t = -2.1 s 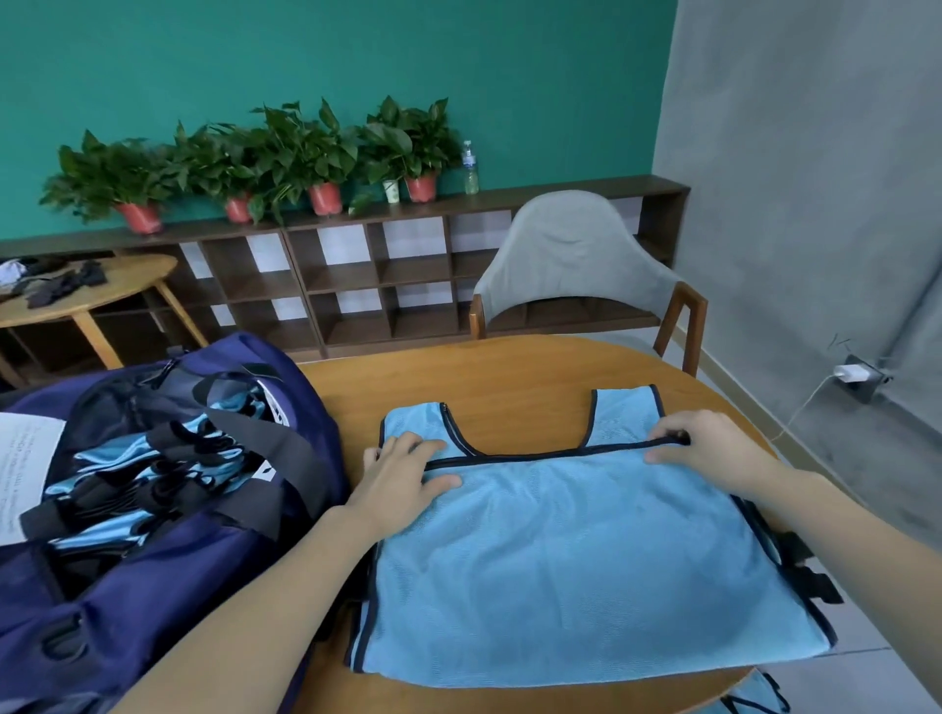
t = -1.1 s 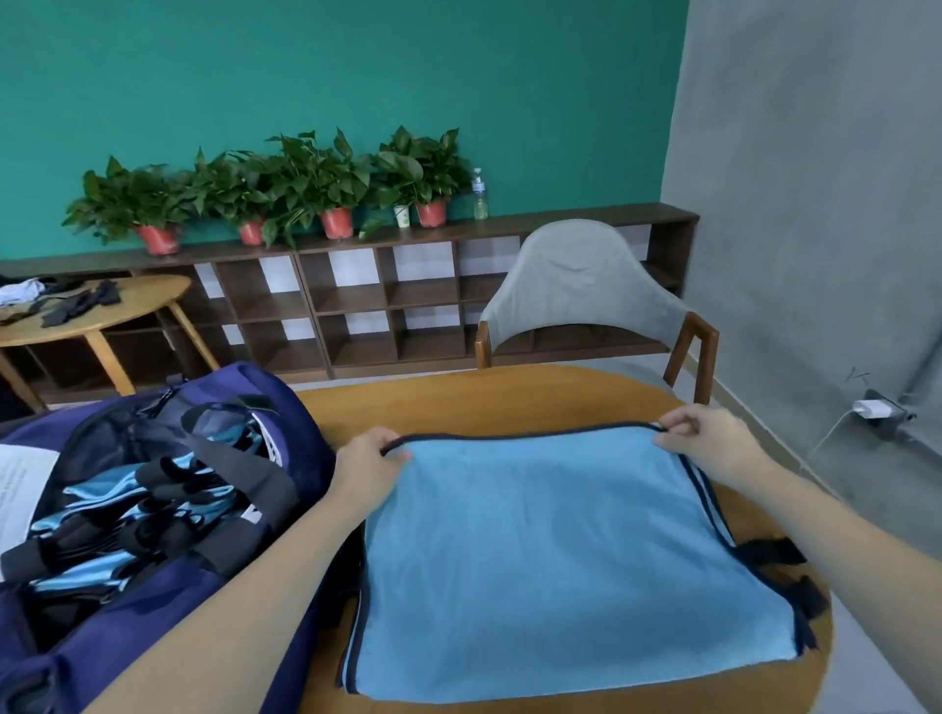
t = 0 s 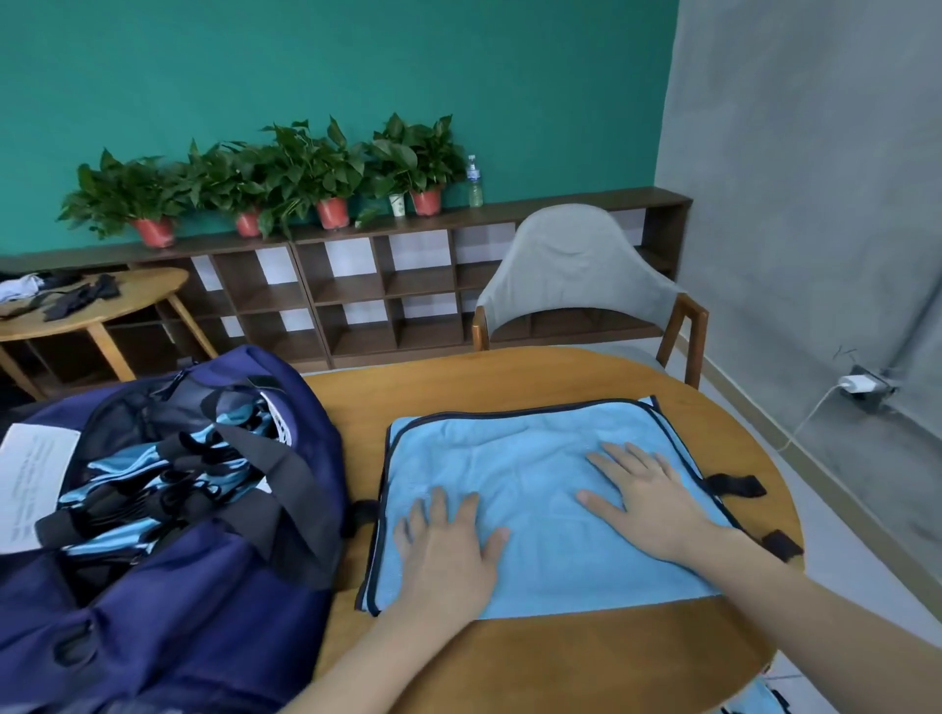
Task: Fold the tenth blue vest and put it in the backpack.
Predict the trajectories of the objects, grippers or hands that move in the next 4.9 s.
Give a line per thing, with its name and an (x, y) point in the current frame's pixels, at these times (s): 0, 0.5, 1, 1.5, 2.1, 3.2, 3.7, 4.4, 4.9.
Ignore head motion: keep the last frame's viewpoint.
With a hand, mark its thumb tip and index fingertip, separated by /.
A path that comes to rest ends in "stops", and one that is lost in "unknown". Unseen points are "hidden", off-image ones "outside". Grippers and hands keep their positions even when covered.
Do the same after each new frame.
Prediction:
light blue vest with black trim: (542, 508) (574, 522) (548, 509) (548, 495) (562, 579) (606, 698) (551, 605) (552, 600) (532, 609)
left hand: (501, 524)/(473, 488) (434, 441)/(440, 410) (507, 444)/(485, 414) (514, 524)/(510, 503) outside/(478, 670) (424, 652)/(440, 643) (414, 564)/(423, 569) (422, 525)/(404, 522) (435, 517)/(411, 497)
right hand: (580, 492)/(589, 451) (601, 459)/(665, 492) (579, 491)/(601, 440) (620, 551)/(626, 512) outside/(688, 643) (728, 648)/(735, 643) (622, 542)/(619, 539) (600, 506)/(606, 495) (496, 536)/(514, 501)

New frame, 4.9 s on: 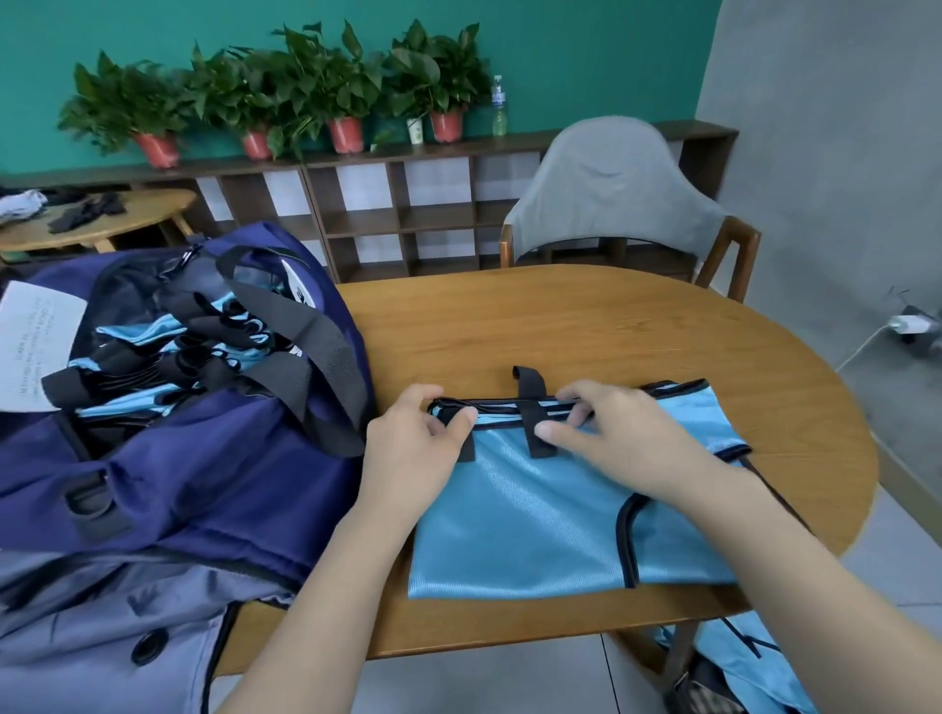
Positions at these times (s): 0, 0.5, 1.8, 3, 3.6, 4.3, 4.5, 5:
light blue vest with black trim: (574, 501) (583, 500) (596, 476) (572, 487) (572, 471) (606, 523) (640, 549) (592, 464)
left hand: (471, 404)/(443, 387) (494, 408)/(468, 375) (559, 500)/(504, 418) (545, 462)/(515, 408) (529, 469)/(520, 421) (521, 595)/(524, 581) (530, 563)/(527, 541) (487, 394)/(489, 377)
right hand: (538, 424)/(555, 396) (523, 440)/(523, 375) (607, 392)/(619, 409) (562, 406)/(564, 371) (607, 458)/(602, 420) (726, 618)/(707, 589) (740, 541)/(734, 545) (640, 393)/(638, 377)

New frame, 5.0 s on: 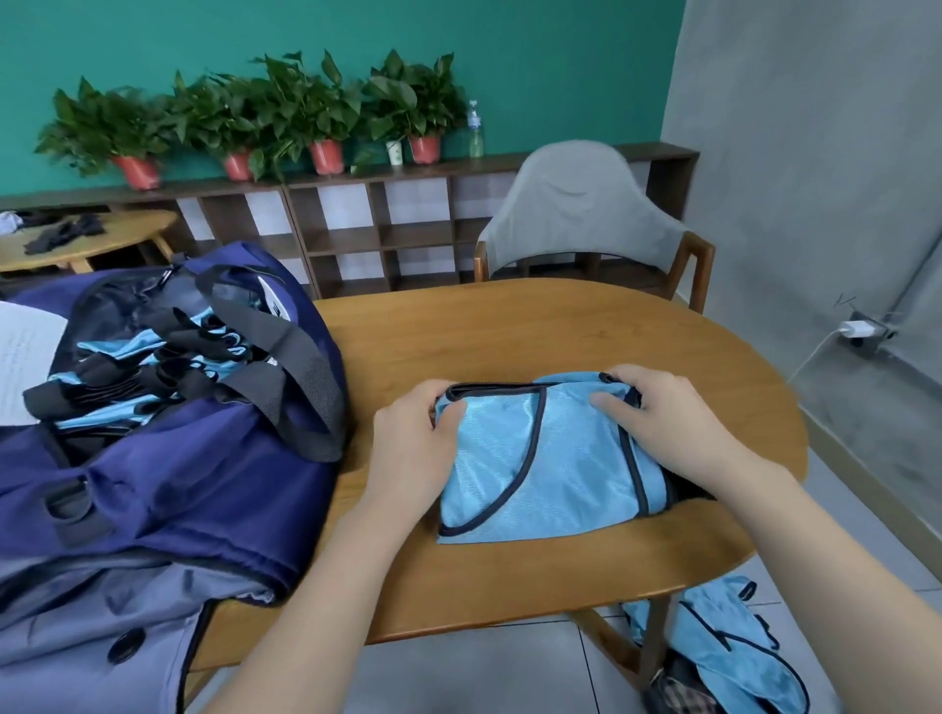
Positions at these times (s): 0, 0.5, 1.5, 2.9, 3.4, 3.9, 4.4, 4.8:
light blue vest with black trim: (552, 459) (543, 466) (557, 453) (560, 461) (551, 472) (527, 460) (528, 461) (536, 470)
left hand: (454, 398)/(456, 382) (457, 415)/(451, 384) (514, 517)/(519, 517) (508, 411)/(506, 406) (512, 436)/(537, 431) (517, 417)/(482, 485) (541, 459)/(509, 420) (514, 453)/(517, 429)
right hand: (593, 392)/(593, 379) (579, 401)/(596, 407) (588, 440)/(582, 416) (598, 411)/(596, 409) (570, 410)/(585, 418) (568, 413)/(592, 399) (551, 466)/(555, 459) (566, 447)/(555, 425)

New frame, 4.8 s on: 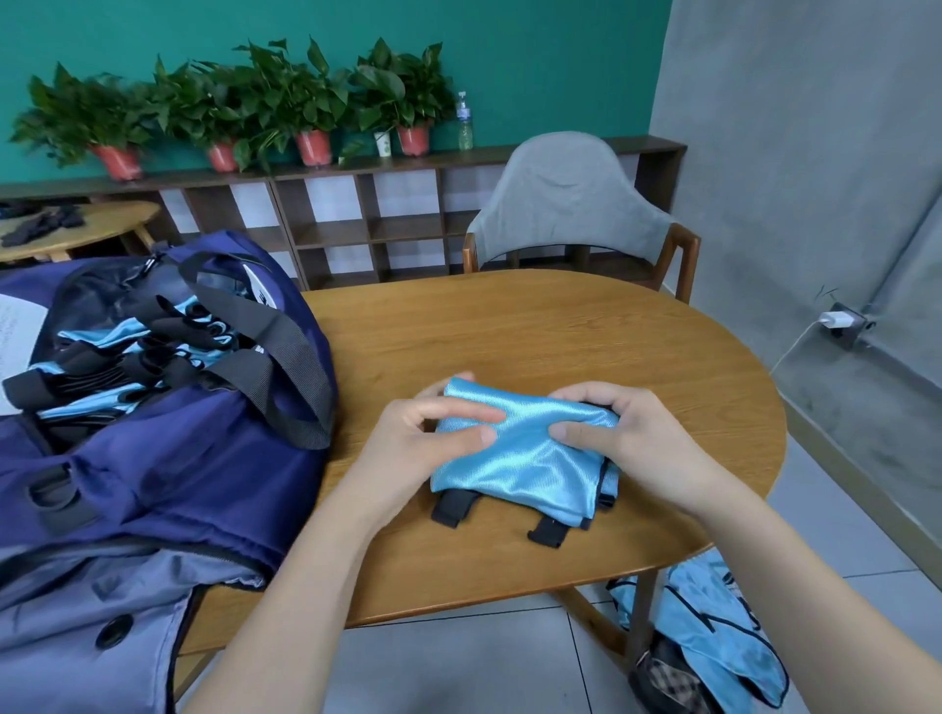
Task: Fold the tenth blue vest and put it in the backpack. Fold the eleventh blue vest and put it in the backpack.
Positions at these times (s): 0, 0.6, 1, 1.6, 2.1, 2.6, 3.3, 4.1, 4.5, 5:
light blue vest with black trim: (523, 453) (523, 411) (525, 413) (506, 419) (255, 442) (39, 240) (153, 327) (122, 303) hidden hidden
left hand: (501, 437)/(504, 413) (482, 382)/(497, 365) (504, 414)/(499, 364) (484, 426)/(476, 397) (194, 470)/(203, 446) (4, 267)/(27, 250) (100, 344)/(132, 343) (29, 344)/(57, 306) (313, 434)/(325, 384) (801, 645)/(784, 592)
right hand: (552, 431)/(542, 409) (565, 389)/(573, 360) (572, 373)/(566, 368) (562, 420)/(542, 396) (321, 441)/(312, 390) (75, 236)/(86, 205) (202, 319)/(179, 343) (172, 319)/(197, 322) (375, 447)/(383, 440) (829, 649)/(809, 654)

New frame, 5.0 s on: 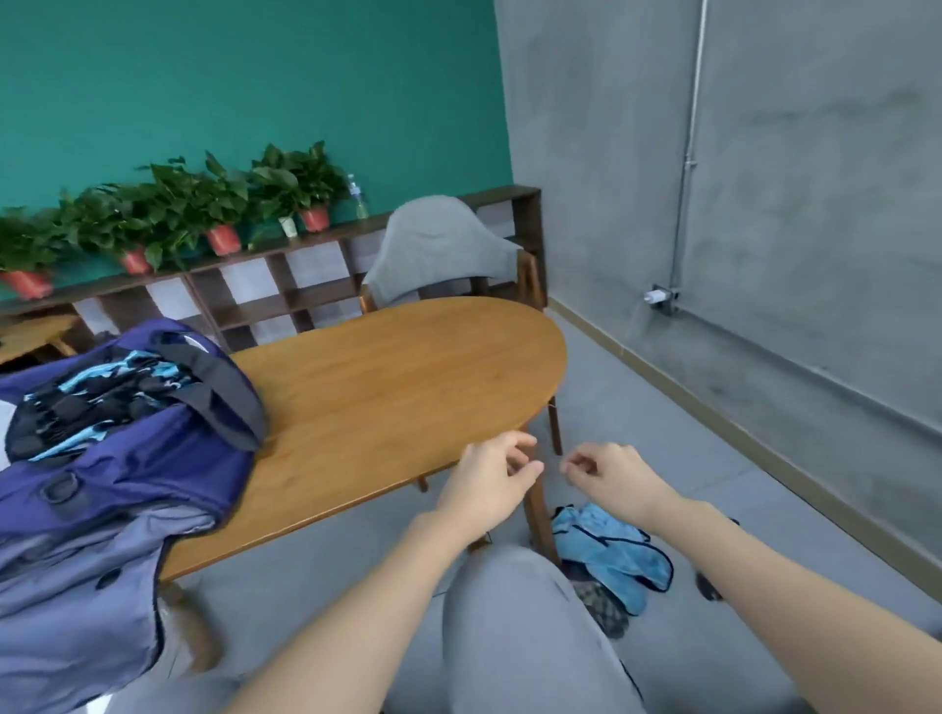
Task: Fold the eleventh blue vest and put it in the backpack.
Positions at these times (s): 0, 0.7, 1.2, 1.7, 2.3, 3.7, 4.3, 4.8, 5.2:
light blue vest with black trim: (611, 548) (611, 548) (601, 573) (603, 574) (616, 556) (474, 141) (402, 281) (470, 411) (466, 393)
left hand: (540, 462)/(537, 441) (609, 525)/(600, 512) (596, 535)/(589, 522) (593, 538)/(595, 521) (624, 455)/(622, 461) outside (191, 43)/(200, 45) (320, 341)/(330, 340) (378, 357)/(386, 346)
right hand: (565, 466)/(562, 476) (654, 545)/(666, 552) (616, 545)/(611, 531) (611, 551)/(608, 554) (650, 471)/(650, 472) outside (406, 9)/(408, 23) (449, 317)/(453, 318) (399, 374)/(421, 374)

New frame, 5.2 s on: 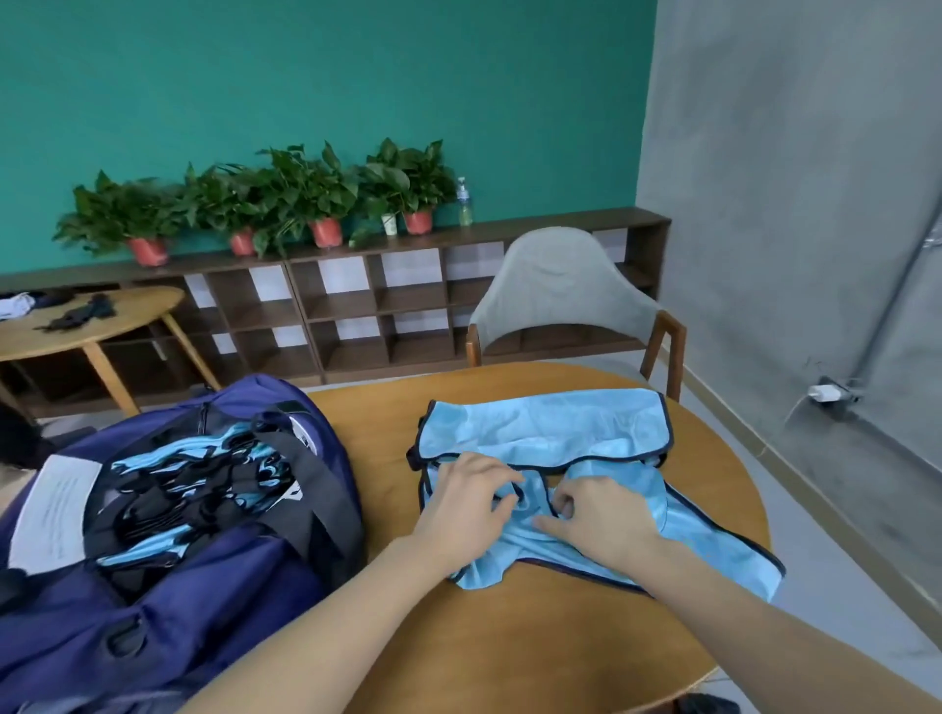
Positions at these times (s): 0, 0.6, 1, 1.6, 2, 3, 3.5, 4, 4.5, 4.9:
light blue vest with black trim: (574, 483) (577, 499) (582, 513) (566, 566) (557, 539) (573, 542) (567, 567) (567, 563) (567, 579) (571, 621)
left hand: (514, 489)/(524, 470) (516, 533)/(502, 530) (433, 518)/(429, 520) (412, 700)/(433, 681) (501, 534)/(509, 521) (503, 453)/(512, 443) (436, 565)/(461, 563) (427, 661)/(443, 654) outside/(449, 670) outside
right hand: (535, 514)/(563, 517) (615, 529)/(604, 515) (691, 484)/(673, 478) (720, 639)/(682, 620) (603, 517)/(589, 510) (612, 456)/(601, 451) (701, 545)/(681, 534) (691, 672)/(674, 654) (694, 706)/(693, 684) (732, 706)/(740, 703)

